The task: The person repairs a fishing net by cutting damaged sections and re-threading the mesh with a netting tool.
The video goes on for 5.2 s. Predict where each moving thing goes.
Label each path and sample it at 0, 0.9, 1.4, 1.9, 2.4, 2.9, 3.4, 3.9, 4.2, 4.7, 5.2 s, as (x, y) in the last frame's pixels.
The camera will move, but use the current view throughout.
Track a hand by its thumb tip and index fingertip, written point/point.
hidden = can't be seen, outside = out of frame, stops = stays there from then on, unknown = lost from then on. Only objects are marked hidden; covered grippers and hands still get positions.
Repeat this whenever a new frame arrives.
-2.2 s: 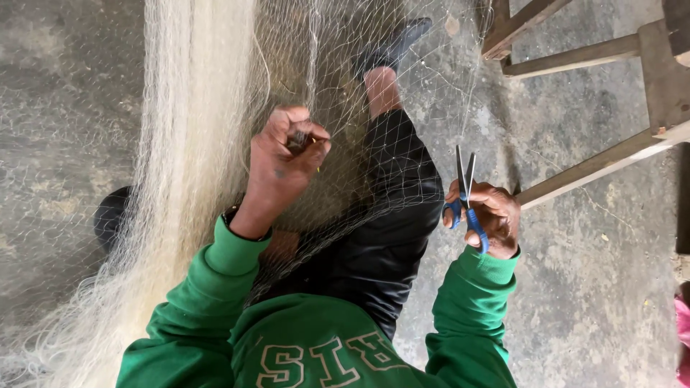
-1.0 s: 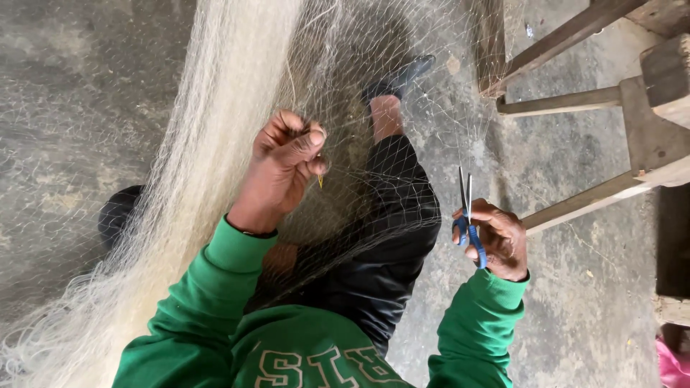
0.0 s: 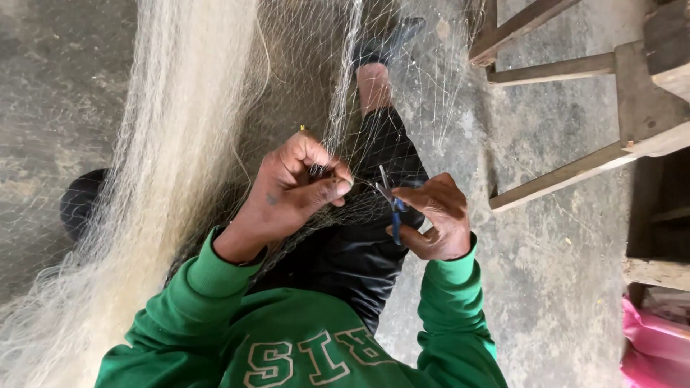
blue-handled scissors: (392, 202) (380, 198) (409, 199) (417, 205) (431, 203) (471, 202) (524, 206) (518, 207) (526, 211) (528, 203) (505, 188)
white fishing net: (194, 145) (190, 156) (190, 146) (201, 126) (200, 138) (194, 136) (189, 138) (193, 135) (264, 86) (308, 97) (317, 104)
left hand: (348, 185)/(340, 171) (354, 186)/(341, 173) (340, 184)/(322, 168) (309, 161)/(295, 152) (296, 150)/(284, 144) (296, 143)/(274, 142) (301, 164)/(301, 171) (312, 178)/(311, 181) (226, 137)/(222, 150) (47, 160)/(67, 94) (187, 115)/(153, 97)
right hand: (387, 222)/(394, 190) (382, 205)/(379, 182) (391, 217)/(405, 182) (413, 247)/(403, 201) (431, 244)/(420, 202) (471, 243)/(461, 201) (515, 246)/(518, 208) (513, 242)/(509, 210) (521, 248)/(511, 209) (526, 240)/(541, 202) (512, 226)/(475, 189)

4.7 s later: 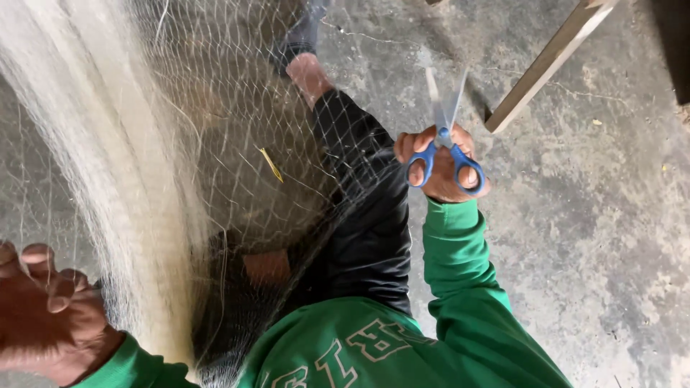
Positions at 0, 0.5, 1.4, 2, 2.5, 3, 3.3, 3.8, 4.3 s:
blue-handled scissors: (444, 137) (402, 138) (422, 132) (435, 130) (416, 136) (364, 167) (356, 171) (369, 164) (391, 148)
white fishing net: (140, 162) (142, 168) (187, 168) (226, 153) (216, 147) (188, 145) (181, 147) (207, 155) (187, 167)
left hand: outside (47, 235)/(13, 234) (287, 159)/(291, 155) (306, 170)/(312, 163) (290, 177)/(282, 168) (249, 184)/(239, 175) (232, 187)/(223, 174) (298, 194)/(275, 181) (282, 175)/(290, 182)
right hand: (465, 175)/(453, 132) (426, 175)/(376, 153) (449, 147)/(399, 150) (454, 150)/(414, 147) (458, 169)/(394, 149) (399, 206)/(354, 172) (392, 216)/(341, 180) (416, 200)/(347, 183) (409, 161)/(374, 166)

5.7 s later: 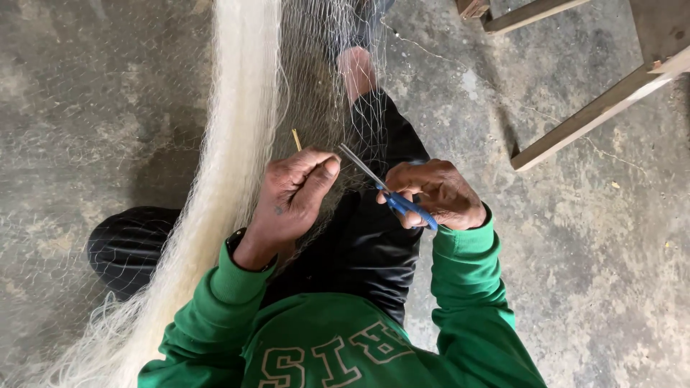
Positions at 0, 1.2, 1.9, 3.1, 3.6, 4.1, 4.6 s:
blue-handled scissors: (388, 193) (388, 201) (377, 193) (557, 150) (579, 125) (576, 131) (490, 156)
white fishing net: (239, 145) (229, 148) (222, 149) (222, 115) (211, 71) (230, 45) (241, 79)
left hand: (332, 161)/(344, 175) (319, 150)/(326, 170) (319, 151)/(324, 170) (59, 103)/(53, 126) (339, 122)/(328, 91) (313, 102)/(301, 92) (208, 136)/(202, 143)
right hand: (408, 223)/(384, 199) (408, 229)/(393, 209) (395, 216)/(380, 204) (579, 200)/(517, 166) (619, 178)/(543, 149) (592, 161)/(549, 150) (517, 205)/(462, 168)

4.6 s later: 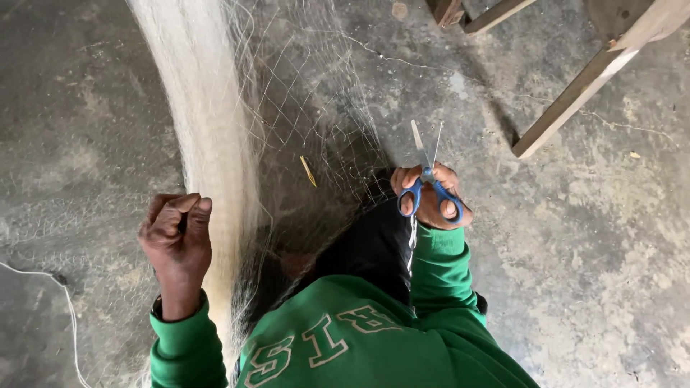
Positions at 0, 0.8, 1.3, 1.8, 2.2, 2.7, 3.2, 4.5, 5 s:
blue-handled scissors: (427, 175) (358, 183) (301, 218) (297, 223) (375, 180) (397, 178) (331, 214) (339, 202) (291, 243)
white fishing net: (221, 156) (185, 159) (184, 171) (179, 177) (171, 183) (170, 185) (177, 175) (177, 190) (176, 176)
left hand: (207, 197)/(205, 202) (77, 219)/(86, 219) (160, 205)/(160, 217) (167, 212)/(157, 215) (173, 220)/(167, 213) (176, 224)/(171, 210) (154, 215)/(147, 218) (135, 228)/(131, 228) (145, 220)/(139, 221)
right hand: (452, 212)/(409, 186) (368, 217)/(354, 186) (300, 253)/(294, 212) (294, 252)/(289, 214) (372, 216)/(370, 181) (396, 219)/(386, 182) (329, 253)/(326, 210) (348, 237)/(331, 202) (293, 276)/(288, 241)

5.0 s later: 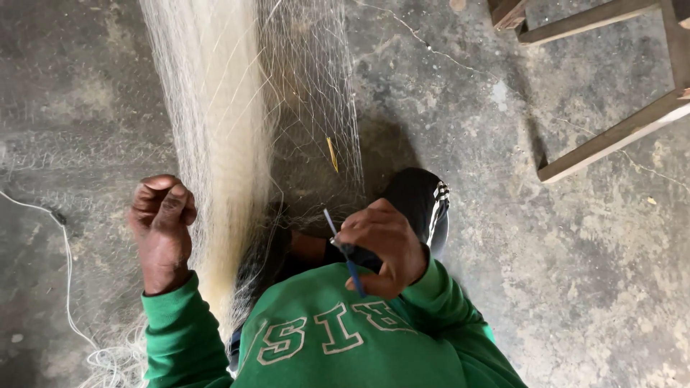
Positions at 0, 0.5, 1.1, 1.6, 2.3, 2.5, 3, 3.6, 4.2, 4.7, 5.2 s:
blue-handled scissors: (344, 248) (332, 259) (335, 263) (338, 253) (366, 230) (363, 222) (354, 215) (356, 210) (354, 207) (412, 191) (444, 188)
white fishing net: (229, 151) (232, 138) (220, 151) (209, 157) (199, 177) (197, 180) (191, 183) (191, 180) (193, 179) (196, 192) (217, 195)
left hand: (180, 188)/(174, 187) (225, 171)/(214, 166) (339, 142)/(328, 139) (288, 166)/(280, 159) (259, 168)/(268, 162) (253, 176)/(266, 166) (244, 187)/(265, 175) (247, 193)/(268, 179) (247, 193)/(268, 178) (262, 183)/(283, 166) (345, 217)/(341, 165)
right hand: (346, 286)/(338, 244) (333, 296)/(321, 246) (333, 302)/(325, 252) (337, 296)/(328, 245) (381, 274)/(348, 239) (380, 257)/(351, 231) (379, 249)/(347, 222) (379, 244)/(351, 223) (376, 241)/(353, 220) (444, 225)/(391, 213) (461, 215)/(426, 206)

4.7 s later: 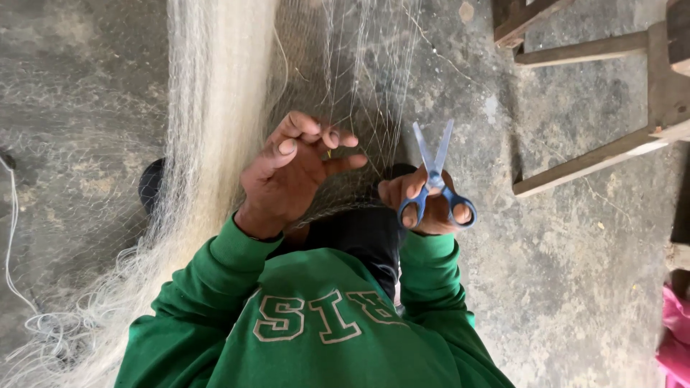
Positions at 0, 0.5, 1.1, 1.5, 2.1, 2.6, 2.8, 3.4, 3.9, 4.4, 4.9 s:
blue-handled scissors: (434, 179) (468, 179) (484, 181) (468, 180) (439, 180) (408, 184) (393, 185) (389, 186) (371, 188) (342, 216) (362, 213)
white fishing net: (216, 145) (240, 152) (250, 147) (245, 143) (230, 138) (224, 136) (223, 135) (223, 115) (227, 92) (243, 75) (229, 72)
left hand: (289, 147)/(313, 133) (369, 194)/(374, 141) (384, 187)/(381, 161) (373, 185)/(365, 154) (330, 150)/(314, 140) (314, 143)/(311, 133) (333, 143)/(315, 125) (314, 113)/(306, 111) (292, 111)/(285, 111) (289, 121)/(278, 120) (298, 118)/(294, 116)
right hand: (463, 215)/(409, 198) (481, 207)/(447, 195) (499, 205)/(465, 197) (482, 202)/(450, 196) (465, 207)/(420, 195) (432, 220)/(387, 195) (413, 225)/(375, 193) (409, 226)/(374, 192) (390, 230)/(358, 196) (350, 264)/(329, 221) (361, 255)/(357, 224)

